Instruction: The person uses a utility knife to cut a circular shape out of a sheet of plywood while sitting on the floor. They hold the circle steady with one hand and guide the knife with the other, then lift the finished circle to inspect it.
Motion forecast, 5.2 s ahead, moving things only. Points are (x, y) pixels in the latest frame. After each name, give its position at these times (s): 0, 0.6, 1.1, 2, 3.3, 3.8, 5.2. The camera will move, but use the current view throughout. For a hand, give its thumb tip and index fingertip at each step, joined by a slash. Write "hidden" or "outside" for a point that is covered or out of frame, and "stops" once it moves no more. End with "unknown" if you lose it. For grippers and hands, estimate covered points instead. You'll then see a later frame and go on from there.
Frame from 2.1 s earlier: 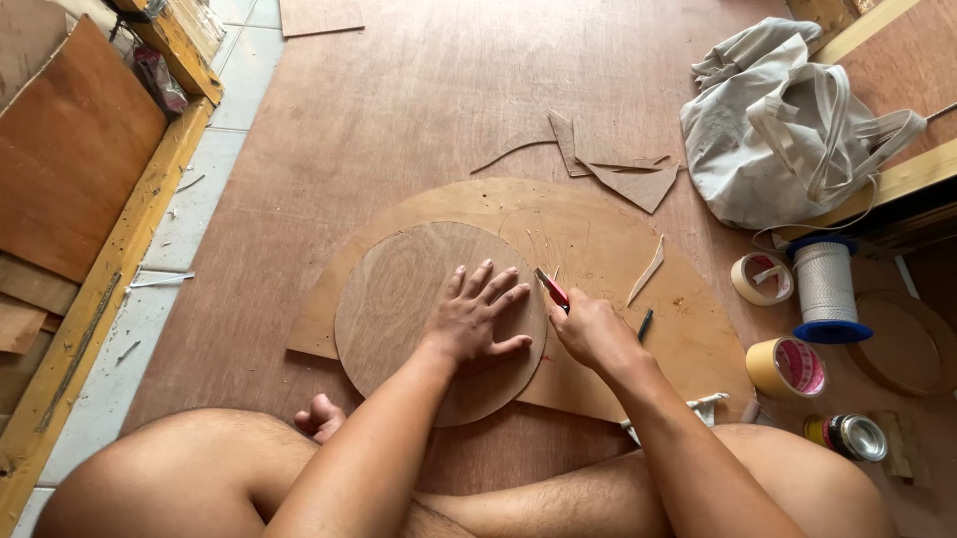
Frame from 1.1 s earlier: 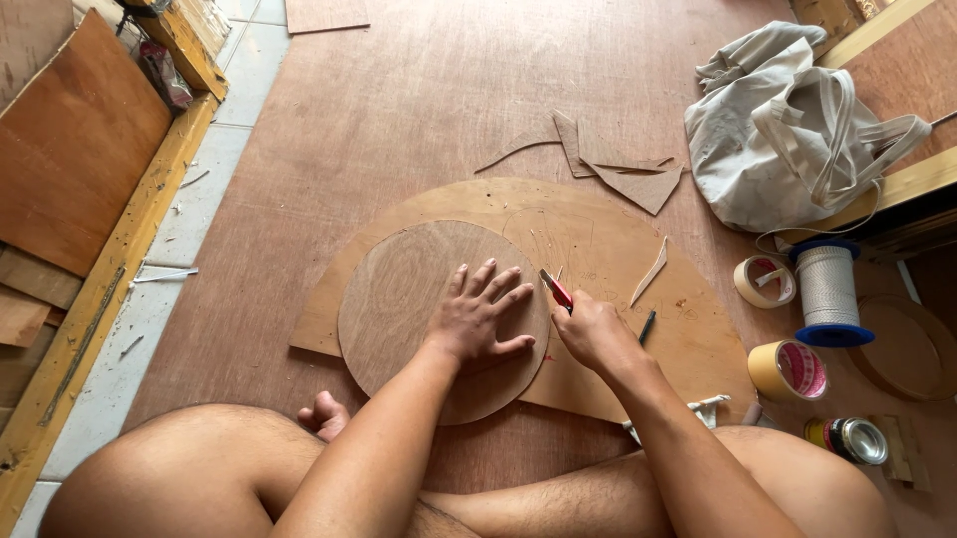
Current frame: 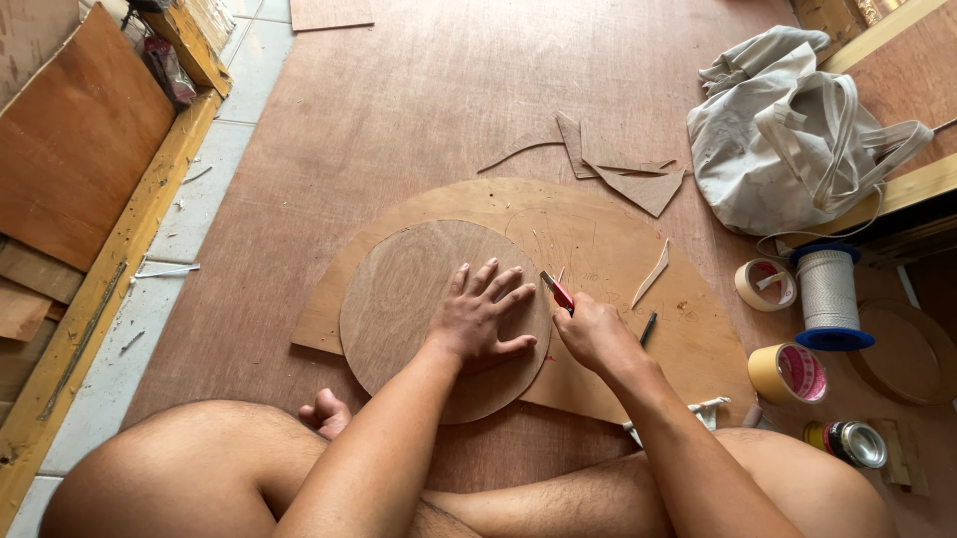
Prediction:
round plywood disc: (444, 321) (444, 321) (444, 321) (426, 308) (432, 307) (431, 308) (434, 315)
red utility knife: (561, 296) (562, 302) (566, 316) (577, 303) (562, 266) (560, 269) (551, 306)
left hand: (529, 344)/(530, 289) (530, 342)/(531, 286) (529, 342)/(530, 286) (511, 290)/(492, 248) (511, 315)/(507, 264) (511, 322)/(509, 264) (517, 341)/(520, 280)
right hand: (558, 312)/(569, 317) (560, 320)/(569, 325) (565, 339)/(574, 344) (587, 325)/(594, 341) (558, 281)/(561, 293) (555, 282)/(559, 295) (548, 324)/(560, 333)

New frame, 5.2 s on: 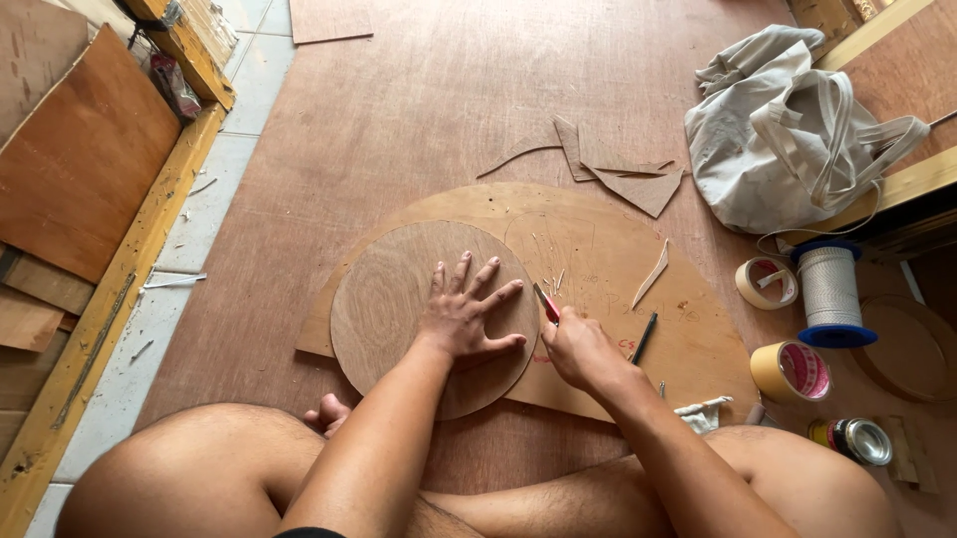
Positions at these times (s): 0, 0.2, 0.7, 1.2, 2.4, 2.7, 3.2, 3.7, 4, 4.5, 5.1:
round plywood disc: (434, 320) (433, 320) (430, 320) (430, 318) (434, 320) (432, 320) (436, 316) (435, 314) (438, 314) (424, 250) (436, 273)
red utility knife: (549, 308) (554, 322) (566, 283) (542, 290) (548, 298) (560, 335) (554, 296) (576, 333) (596, 274) (639, 248) (603, 274)
left hand: (516, 344)/(519, 283) (518, 343)/(520, 282) (512, 325)/(506, 272) (509, 327)/(510, 275) (514, 309)/(502, 262) (512, 297)/(495, 254) (519, 315)/(515, 269) (517, 301)/(505, 258) (554, 351)/(517, 270) (510, 245)/(544, 207) (338, 243)/(351, 210)
right hand: (546, 326)/(559, 335) (557, 342)/(568, 353) (561, 296)/(566, 313) (538, 303)/(548, 310) (541, 317)/(555, 328) (567, 350)/(581, 368) (551, 309)/(562, 320) (587, 349)/(591, 374) (585, 286)/(581, 298) (628, 251)/(613, 263) (604, 262)/(588, 277)

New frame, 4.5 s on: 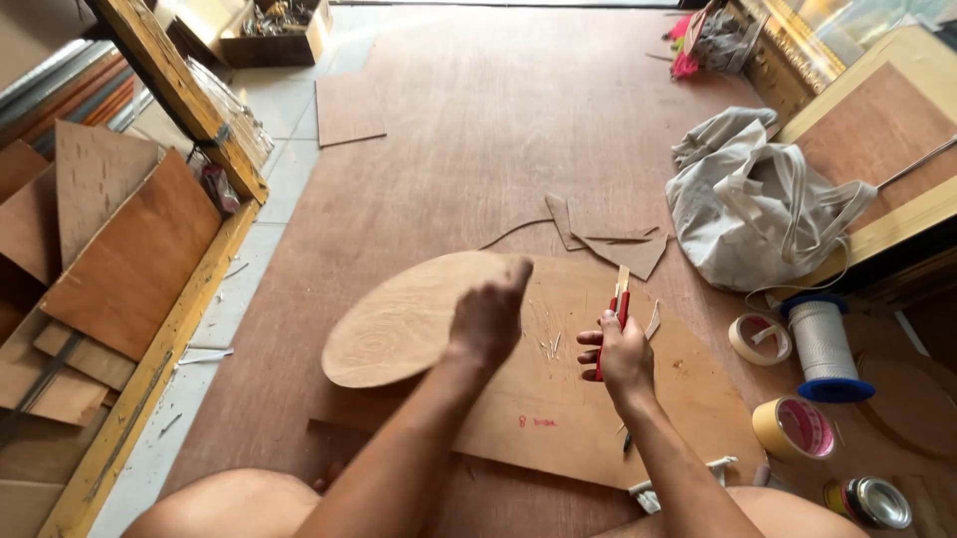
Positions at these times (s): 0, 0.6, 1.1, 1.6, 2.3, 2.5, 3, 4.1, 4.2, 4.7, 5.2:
round plywood disc: (425, 318) (441, 340) (421, 350) (417, 367) (434, 375) stops
red utility knife: (618, 309) (590, 334) (565, 337) (556, 333) (535, 351) (536, 356) (561, 345) (547, 374) (556, 350) (536, 357) (550, 373)
left hand: (501, 311)/(529, 276) (351, 315)/(363, 286) (478, 387)/(485, 340) (490, 360)/(482, 323) (509, 379)/(507, 339) (509, 379)/(506, 339) (500, 345)/(485, 317) (505, 361)/(497, 323) (505, 363)/(496, 321) (508, 387)/(510, 342) (509, 373)/(506, 335)
right hand: (607, 312)/(597, 324) (589, 323)/(578, 337) (556, 339)/(554, 351) (549, 347)/(552, 359) (535, 367)/(548, 375) (531, 373)/(547, 382) (550, 362)/(566, 372) (551, 390)/(562, 408) (544, 371)/(559, 381) (534, 368)/(548, 380) (555, 387)/(569, 400)

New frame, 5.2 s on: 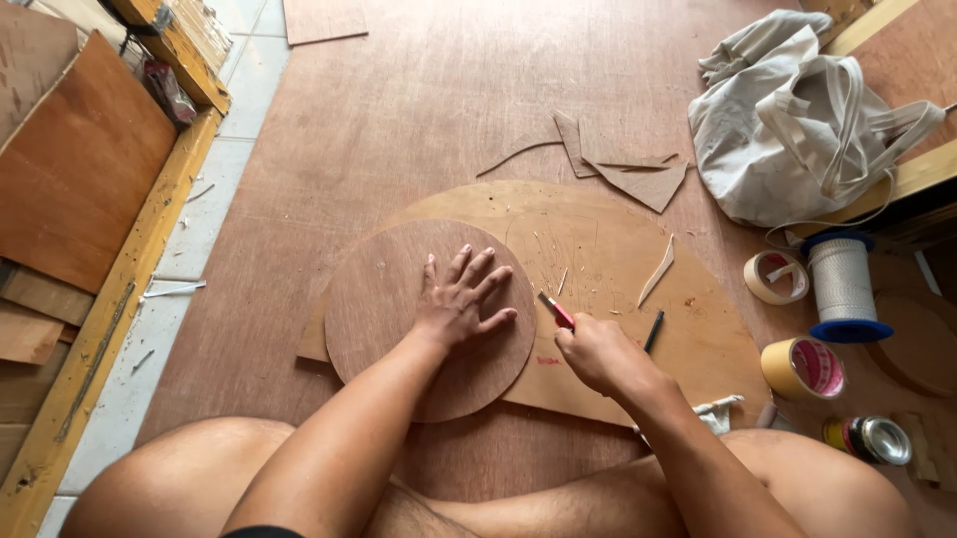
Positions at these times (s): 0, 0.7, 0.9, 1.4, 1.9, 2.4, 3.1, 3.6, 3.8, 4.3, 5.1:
red utility knife: (559, 314) (549, 315) (566, 324) (547, 291) (560, 318) (545, 293) (572, 308) (543, 291) (553, 284) (547, 302) (541, 292)
left hand: (512, 312)/(509, 272) (509, 309)/(505, 268) (506, 302)/(499, 263) (512, 327)/(512, 280) (509, 305)/(499, 263) (509, 324)/(506, 274) (502, 299)/(491, 257) (505, 341)/(514, 286) stops
right hand: (565, 329)/(577, 343) (553, 336)/(564, 349) (572, 340)/(581, 364) (534, 310)/(548, 320) (568, 335)/(578, 347) (542, 308)/(554, 316) (575, 330)/(580, 347) (544, 310)/(553, 315) (554, 301)/(563, 308) (545, 321)/(554, 329) (525, 307)/(541, 316)

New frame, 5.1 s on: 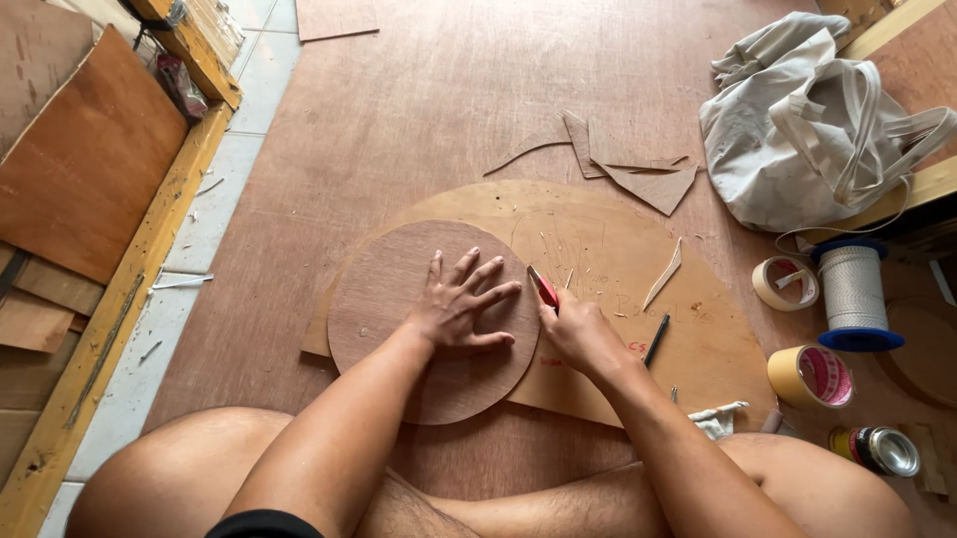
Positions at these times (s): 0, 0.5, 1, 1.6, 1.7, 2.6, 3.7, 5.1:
red utility knife: (546, 293) (552, 314) (547, 296) (550, 324) (556, 329) (550, 321) (546, 294) (547, 291)
left hand: (509, 341)/(515, 285) (506, 312)/(499, 265) (509, 334)/(510, 281) (512, 323)/(504, 277) (512, 323)/(503, 277) (512, 322)/(510, 279) (510, 349)/(511, 287) (506, 328)/(515, 280)
right hand: (530, 308)/(546, 317) (556, 335)/(565, 346) (538, 314)/(552, 322) (553, 346)/(567, 356) (564, 349)/(573, 364) (554, 341)/(567, 353) (543, 309)/(554, 314) (544, 307)/(555, 314)

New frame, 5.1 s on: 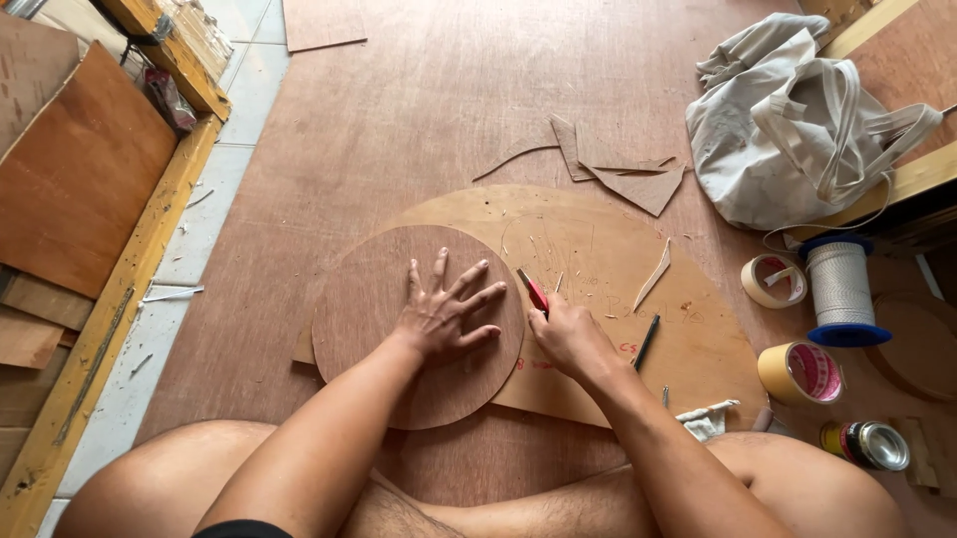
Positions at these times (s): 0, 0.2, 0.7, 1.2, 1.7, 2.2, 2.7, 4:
red utility knife: (535, 294) (531, 298) (534, 312) (548, 295) (537, 314) (554, 293) (528, 307) (555, 317)
left hand: (496, 332)/(505, 284) (497, 336)/(502, 285) (498, 332)/(500, 283) (502, 339)/(504, 285) (503, 337)/(503, 285) (494, 336)/(498, 285) (490, 336)/(493, 285) (490, 298)/(476, 258)
right hand: (533, 311)/(544, 317) (517, 318)/(532, 324) (534, 331)/(543, 342) (542, 314)/(557, 323) (527, 332)/(540, 347) (548, 315)/(557, 323) (525, 325)/(536, 335) (557, 338)/(564, 356)

